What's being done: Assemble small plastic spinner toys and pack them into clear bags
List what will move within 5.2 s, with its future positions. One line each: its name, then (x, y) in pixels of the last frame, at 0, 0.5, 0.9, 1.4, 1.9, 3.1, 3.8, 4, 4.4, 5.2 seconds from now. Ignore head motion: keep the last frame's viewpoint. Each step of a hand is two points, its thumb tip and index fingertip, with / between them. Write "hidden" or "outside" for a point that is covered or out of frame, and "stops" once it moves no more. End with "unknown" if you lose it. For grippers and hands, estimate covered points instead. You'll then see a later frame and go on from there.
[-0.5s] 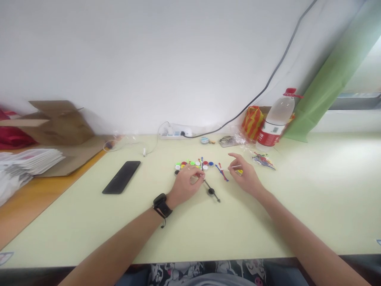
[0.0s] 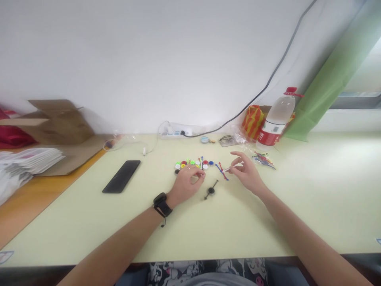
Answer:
black plastic spinner: (211, 190) (211, 190) (211, 190) (212, 189) (238, 180) (248, 177) stops
white plastic stick: (232, 167) (235, 166) (230, 172) hidden hidden (212, 184) (216, 176) (215, 176) (219, 168) (222, 175)
left hand: (204, 176)/(205, 178) (204, 176)/(205, 178) (205, 177)/(206, 180) (205, 178)/(207, 179) (204, 178)/(206, 180) (214, 187)/(211, 187) (207, 177)/(207, 178) (206, 177)/(206, 178) (202, 174)/(203, 173) (201, 174)/(203, 175)
right hand: (230, 167)/(230, 154) (232, 165)/(237, 150) (227, 174)/(221, 163) (214, 192)/(215, 195) (241, 183)/(245, 183) (218, 185)/(212, 187) (219, 178)/(217, 178) (222, 176)/(219, 178) (228, 171)/(222, 172) (222, 178)/(216, 175)

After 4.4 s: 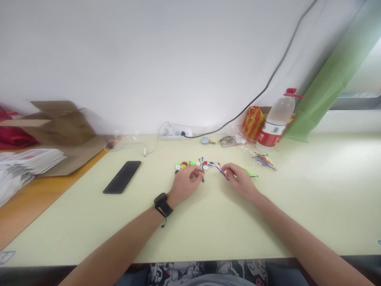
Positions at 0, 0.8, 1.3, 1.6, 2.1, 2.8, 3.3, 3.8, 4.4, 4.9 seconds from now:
white plastic stick: (219, 168) (223, 175) stops
left hand: (202, 174)/(203, 174) (201, 175)/(203, 175) (206, 184)/(209, 174) (207, 185)/(209, 178) (208, 184)/(207, 180) (203, 185)/(208, 174) (204, 181)/(207, 176) (205, 181)/(206, 180) (208, 186)/(212, 173) (209, 186)/(213, 173)
right hand: (228, 171)/(223, 172) (222, 179)/(216, 176) (221, 181)/(214, 178) (221, 181)/(215, 180) (223, 178)/(222, 183) (224, 177)/(227, 183) stops

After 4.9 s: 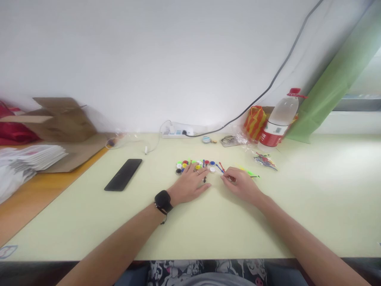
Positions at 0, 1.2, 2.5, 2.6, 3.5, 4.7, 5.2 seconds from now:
white plastic stick: (224, 176) (225, 176) (225, 176) (225, 176) (225, 177) (221, 184) (213, 176)
white plastic disc: (213, 169) (213, 169) (213, 169) (213, 169) (213, 169) (213, 187) (209, 179)
black plastic stick: (205, 177) (203, 178) (202, 179) (202, 179) (204, 172) (204, 165) (204, 165)
left hand: (210, 185)/(214, 173) (208, 182)/(210, 178) (208, 183)/(209, 180) (208, 183)/(209, 180) (206, 177)/(208, 172) (215, 191)/(214, 189) (213, 183)/(212, 178)
right hand: (224, 177)/(228, 184) (225, 178)/(228, 184) (225, 178)/(227, 184) (225, 178)/(227, 184) (225, 179)/(226, 184) (229, 182)/(235, 190) (224, 189)/(223, 187)

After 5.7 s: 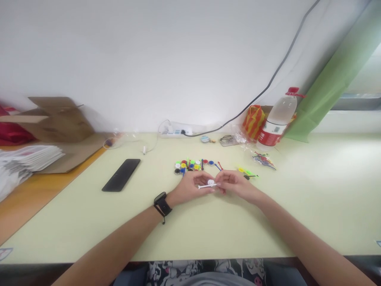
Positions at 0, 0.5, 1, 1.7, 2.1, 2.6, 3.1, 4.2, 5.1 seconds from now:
white plastic stick: (208, 186) (208, 180) (208, 184) (210, 185) (212, 185) (213, 189) (213, 180) (217, 182) (214, 179)
left hand: (216, 192)/(215, 182) (213, 185)/(213, 181) (214, 187)/(213, 182) (211, 187)/(211, 185) (210, 189)/(210, 187) (216, 187)/(216, 187) (212, 176)/(210, 173) (215, 185)/(214, 179) (213, 182)/(211, 177)
right hand: (216, 184)/(216, 185) (217, 183)/(219, 186) (216, 185)/(217, 187) (216, 186)/(218, 189) (216, 184)/(218, 188) (219, 179)/(220, 182) (221, 175)/(214, 173) (219, 177)/(218, 176) (226, 171)/(241, 189)

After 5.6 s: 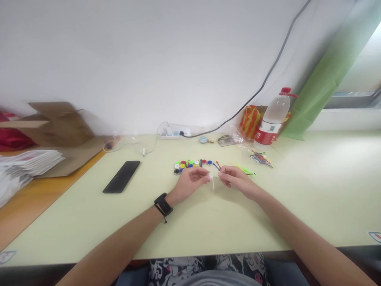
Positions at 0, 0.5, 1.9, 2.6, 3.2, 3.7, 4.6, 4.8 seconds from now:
white plastic stick: (213, 181) (214, 184) (215, 183) (214, 183) (213, 179) (215, 181) (213, 186) (229, 196)
white plastic disc: (211, 176) (213, 179) (213, 177) (212, 179) (211, 179) (212, 180) (215, 189) hidden
left hand: (211, 180)/(210, 175) (213, 184)/(212, 179) (212, 181)/(211, 177) (211, 180)/(210, 177) (211, 179)/(210, 176) (212, 180)/(210, 177) (215, 187)/(207, 190) (215, 186)/(209, 189)
right hand: (218, 173)/(225, 181) (216, 182)/(217, 186) (216, 178)/(215, 174) (215, 178)/(220, 180) (217, 177)/(214, 169) (216, 179)/(221, 180) (219, 191)/(229, 194) (225, 189)/(234, 190)

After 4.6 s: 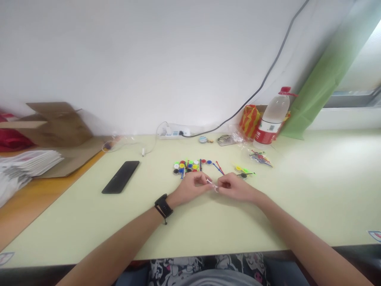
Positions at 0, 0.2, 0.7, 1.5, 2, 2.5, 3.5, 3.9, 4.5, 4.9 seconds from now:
white plastic stick: (213, 186) (229, 196) hidden hidden hidden hidden (244, 177) stops
right hand: (218, 190)/(228, 193) (224, 188)/(234, 190) (239, 174)/(233, 174) (219, 183)/(216, 176) (225, 170)/(219, 169) (226, 169)/(218, 165) (218, 182)/(213, 172) stops

